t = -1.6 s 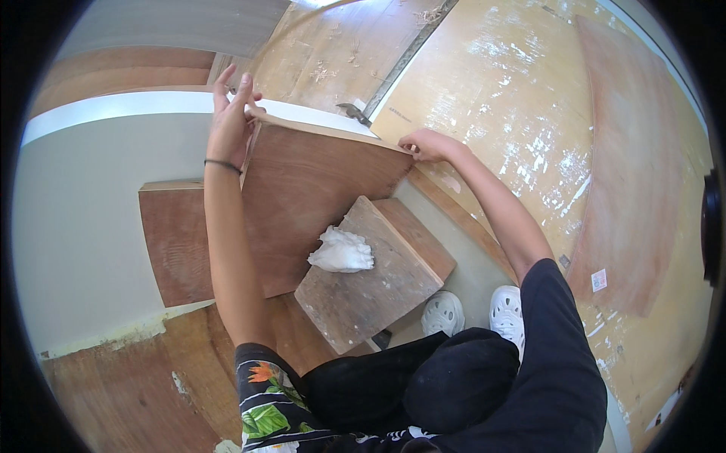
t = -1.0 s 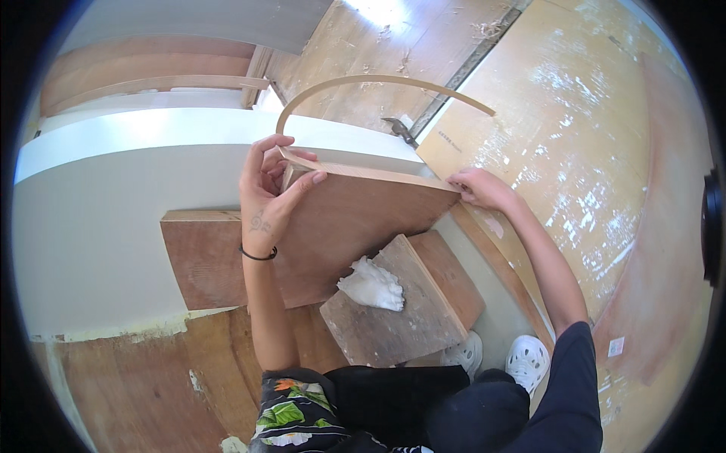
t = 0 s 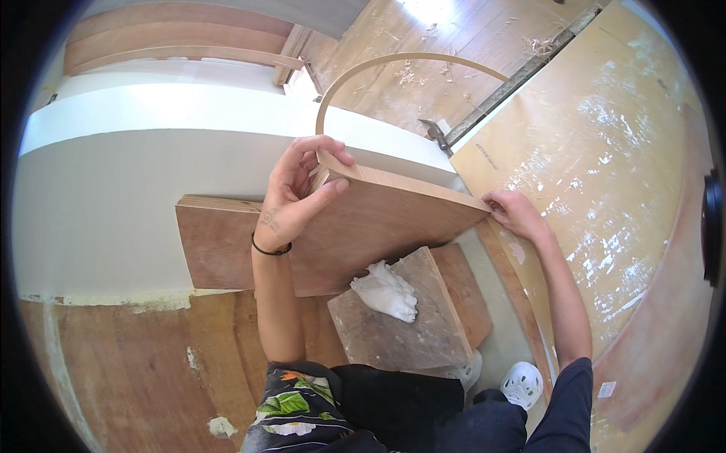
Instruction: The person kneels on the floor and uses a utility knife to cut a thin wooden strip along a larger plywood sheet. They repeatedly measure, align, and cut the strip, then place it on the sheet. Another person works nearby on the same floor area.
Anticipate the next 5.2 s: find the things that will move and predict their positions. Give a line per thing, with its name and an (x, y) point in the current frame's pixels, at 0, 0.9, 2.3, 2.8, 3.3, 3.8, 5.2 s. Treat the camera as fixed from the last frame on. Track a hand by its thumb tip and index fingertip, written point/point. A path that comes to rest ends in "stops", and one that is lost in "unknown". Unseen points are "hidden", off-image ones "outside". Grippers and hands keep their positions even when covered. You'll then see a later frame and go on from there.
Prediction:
thin wood veneer strip: (322, 153) (357, 126) (358, 128) (507, 18) hidden hidden (635, 380)
thick brown plywood panel: (369, 232) (383, 210) (344, 250) (360, 207) stops
left hand: (344, 187)/(334, 145) (366, 178)/(353, 157) (389, 152)/(335, 89) (363, 132)/(323, 98) unknown
right hand: (494, 213)/(485, 200) (501, 209)/(502, 204) (364, 152)/(377, 129) (527, 19)/(568, 36) unknown

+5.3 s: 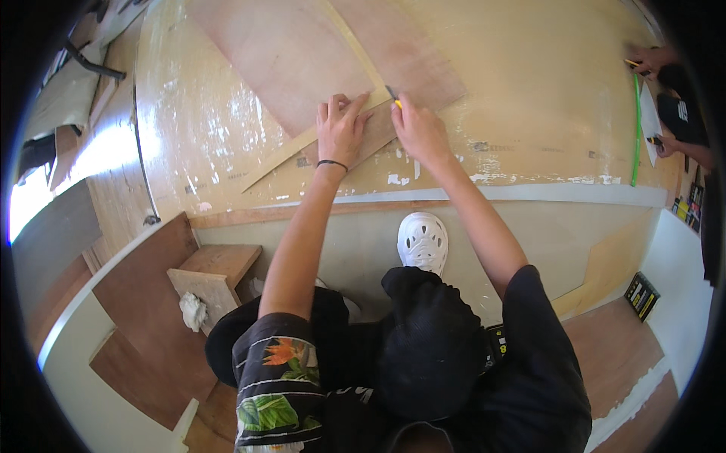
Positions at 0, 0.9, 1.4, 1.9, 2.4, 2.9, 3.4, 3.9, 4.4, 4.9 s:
thin wood veneer strip: (379, 91) (380, 96) (382, 96) (385, 97) (384, 93) (385, 97) (386, 97) (386, 96) (378, 87) (385, 120)
yellow utility knife: (397, 102) (388, 100) (388, 99) hidden hidden hidden (391, 113) (390, 112) (396, 127) (431, 159)
left hand: (368, 113)/(366, 94) (376, 110)/(372, 97) (375, 110)/(370, 105) (372, 112)/(370, 106) (369, 82)/(378, 53) (371, 83)/(376, 55) (374, 85)/(376, 56) (375, 86)/(377, 56) (366, 80)/(360, 62) (387, 113)/(373, 115)
right hand: (393, 110)/(400, 108) (392, 112)/(397, 108) (389, 116)/(396, 107) (390, 125)/(397, 118) (392, 129)/(397, 121) (392, 132)/(398, 129) (392, 126)/(397, 123) (392, 126)/(397, 121) (382, 116)/(386, 117) (414, 149)/(420, 135)

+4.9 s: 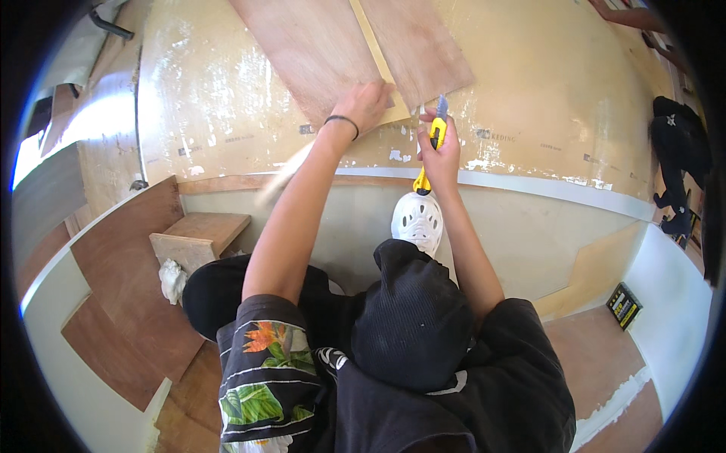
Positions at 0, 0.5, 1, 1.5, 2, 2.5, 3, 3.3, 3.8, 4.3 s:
thin wood veneer strip: (394, 96) (214, 8) (66, 130) (69, 130) (76, 86) (116, 93) (392, 74) outside (309, 14) (355, 103)
yellow utility knife: (436, 138) (570, 18) hidden hidden hidden (450, 11) (440, 67) (541, 59) outside (385, 21)
left hand: (397, 90)/(382, 91) outside unknown

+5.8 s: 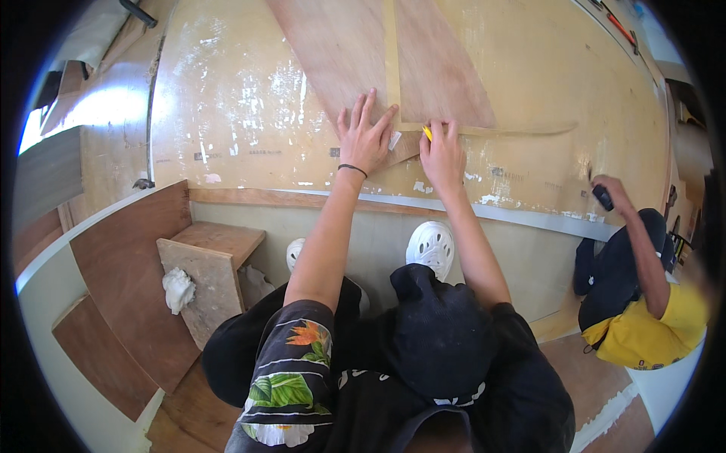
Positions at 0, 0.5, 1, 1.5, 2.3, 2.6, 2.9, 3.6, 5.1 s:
thin wood veneer strip: (392, 70) (364, 79) (364, 84) (357, 67) (352, 57) (352, 56) (353, 60) (381, 125) hidden
yellow utility knife: (429, 134) (419, 121) (401, 132) (399, 134) (397, 152) (409, 160) (420, 168) (399, 138) hidden
left hand: (389, 129)/(388, 107) (394, 136)/(383, 120) (389, 127)/(381, 119) (378, 90)/(364, 76) (368, 106)/(360, 76) (369, 108)/(360, 76) (373, 95)/(364, 70) (370, 89)/(359, 68) (370, 87)/(361, 66)
right hand: (425, 137)/(431, 129) (421, 123)/(419, 111) (402, 145)/(408, 140) (405, 155)/(408, 147) (400, 171)/(405, 165) (405, 177)/(411, 170) (417, 176)/(424, 171) (398, 151)/(405, 150) (399, 171)/(409, 168)

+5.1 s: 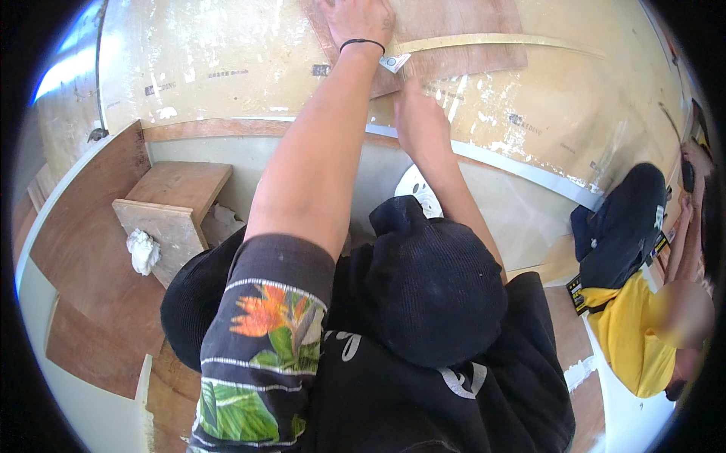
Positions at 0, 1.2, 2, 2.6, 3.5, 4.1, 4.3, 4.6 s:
yellow utility knife: hidden hidden (486, 78) (512, 261) (521, 240) (472, 219) (476, 214) (475, 221)
narrow veneer offcut: hidden hidden (549, 62) (519, 214) hidden hidden hidden hidden
left hand: outside outside (347, 6)/outside (550, 82)/(595, 92) unknown
right hand: (400, 98)/(412, 96) (404, 91)/(415, 84) (469, 69)/(497, 66) (506, 259)/(516, 242) (515, 234)/(525, 227) (468, 224)/(476, 221) (468, 231)/(473, 230) (472, 238)/(472, 240)

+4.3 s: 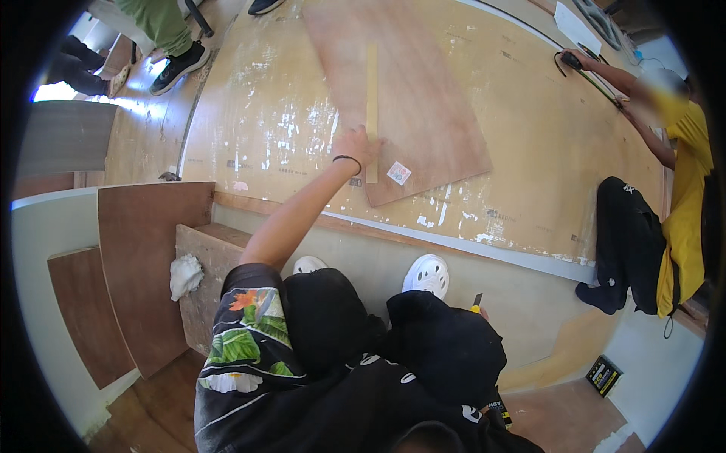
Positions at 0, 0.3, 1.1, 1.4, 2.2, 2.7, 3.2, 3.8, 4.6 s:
thin wood veneer strip: (372, 113) (364, 108) (344, 101) (341, 116) (339, 117) (363, 118) (388, 175) (388, 170) (369, 155)
yellow utility knife: (476, 306) (476, 313) (474, 331) (457, 343) (453, 332) hidden hidden hidden hidden
left hand: (377, 141)/(359, 133) (366, 147)/(346, 136) (317, 133)/(334, 144) (308, 130)/(323, 144) (307, 138)/(322, 151) (368, 151)/(358, 144) (363, 227)/(366, 237) (286, 274)/(289, 263) (235, 195)/(219, 183)
right hand: (470, 321)/(475, 322) (475, 329)/(476, 333) (472, 334)/(465, 344) (467, 341)/(454, 345) (463, 333)/(450, 337) (582, 249)/(577, 246) (426, 115)/(412, 113) (444, 62)/(429, 55) (435, 274)/(449, 266)

